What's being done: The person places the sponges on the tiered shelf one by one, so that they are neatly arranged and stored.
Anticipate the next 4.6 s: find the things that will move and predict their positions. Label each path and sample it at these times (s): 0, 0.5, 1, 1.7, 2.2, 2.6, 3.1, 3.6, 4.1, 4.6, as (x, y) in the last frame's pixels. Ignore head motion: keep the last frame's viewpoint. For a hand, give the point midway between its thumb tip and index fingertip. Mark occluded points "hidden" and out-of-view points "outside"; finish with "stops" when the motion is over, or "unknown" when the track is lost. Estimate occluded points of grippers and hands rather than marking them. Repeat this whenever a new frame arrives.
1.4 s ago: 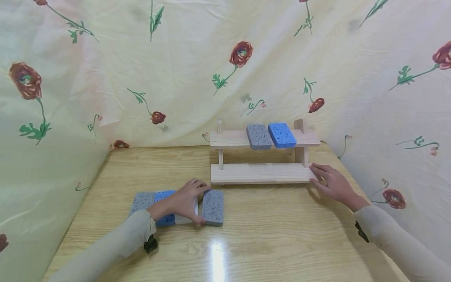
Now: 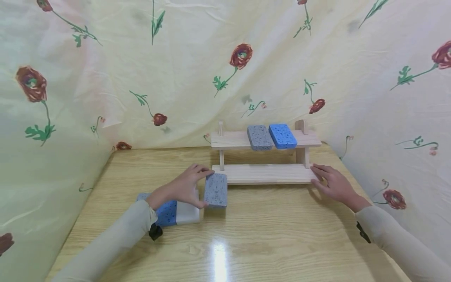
gray speckled sponge: (216, 190) (217, 178) (218, 167) (223, 154) (227, 145) (229, 141) (232, 139) (233, 137) stops
left hand: (218, 188) (219, 176) (220, 165) (224, 153) (228, 144) (230, 140) (233, 137) (234, 136) stops

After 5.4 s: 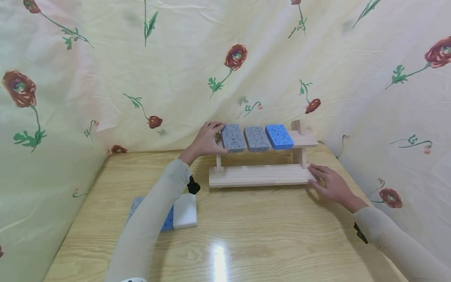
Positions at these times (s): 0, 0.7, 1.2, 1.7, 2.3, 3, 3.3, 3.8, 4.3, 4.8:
left hand: (235, 136) (235, 137) (235, 137) (235, 137) (235, 137) (235, 137) (235, 137) (231, 139) (217, 157) (207, 174)

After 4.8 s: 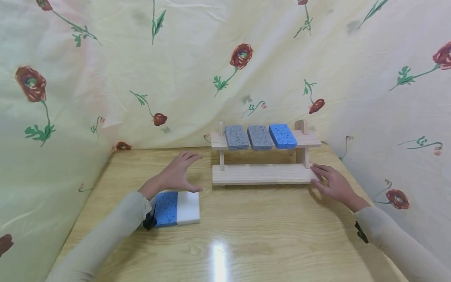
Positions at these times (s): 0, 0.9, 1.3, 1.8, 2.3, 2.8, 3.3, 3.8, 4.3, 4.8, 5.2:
white sponge: (188, 207) (188, 207) (188, 207) (188, 206) (188, 206) (189, 204) (191, 203) (191, 198) (196, 190) (211, 181) (227, 178)
left hand: (211, 172) (199, 200) (196, 205) (193, 205) (193, 206) (194, 204) (195, 202) (195, 197) (200, 189) (214, 180) (229, 176)

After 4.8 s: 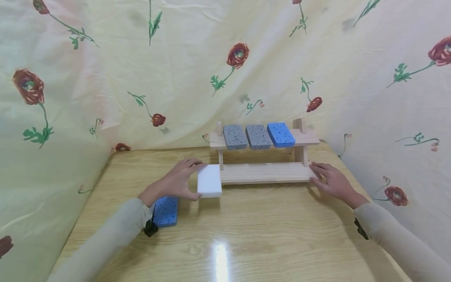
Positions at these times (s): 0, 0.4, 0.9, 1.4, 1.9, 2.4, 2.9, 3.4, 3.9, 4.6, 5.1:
white sponge: (209, 180) (225, 177) (242, 177) (252, 176) (264, 175) (273, 174) (282, 173) (286, 171) (288, 170) (291, 171) (292, 171)
left hand: (213, 179) (228, 176) (244, 176) (254, 175) (266, 175) (276, 173) (284, 172) (289, 170) (292, 169) (294, 170) (296, 170)

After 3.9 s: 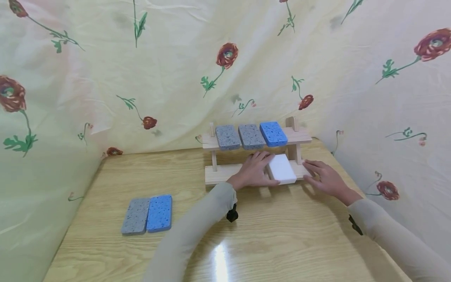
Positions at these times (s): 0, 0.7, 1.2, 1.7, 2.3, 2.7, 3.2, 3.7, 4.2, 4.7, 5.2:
left hand: (285, 168) (288, 168) (289, 169) (288, 169) (289, 169) (287, 173) (272, 178) (243, 184) (208, 188) (183, 199) (172, 208)

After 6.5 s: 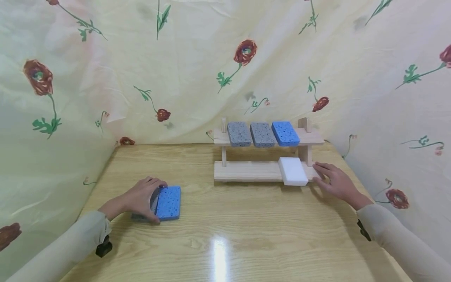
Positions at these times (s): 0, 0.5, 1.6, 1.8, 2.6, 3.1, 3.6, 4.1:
blue speckled sponge: (168, 203) (170, 202) (177, 198) (179, 198) (184, 194) (193, 188) (207, 183) (220, 182)
left hand: (172, 203) (174, 202) (180, 199) (181, 197) (187, 193) (195, 186) (207, 182) (220, 181)

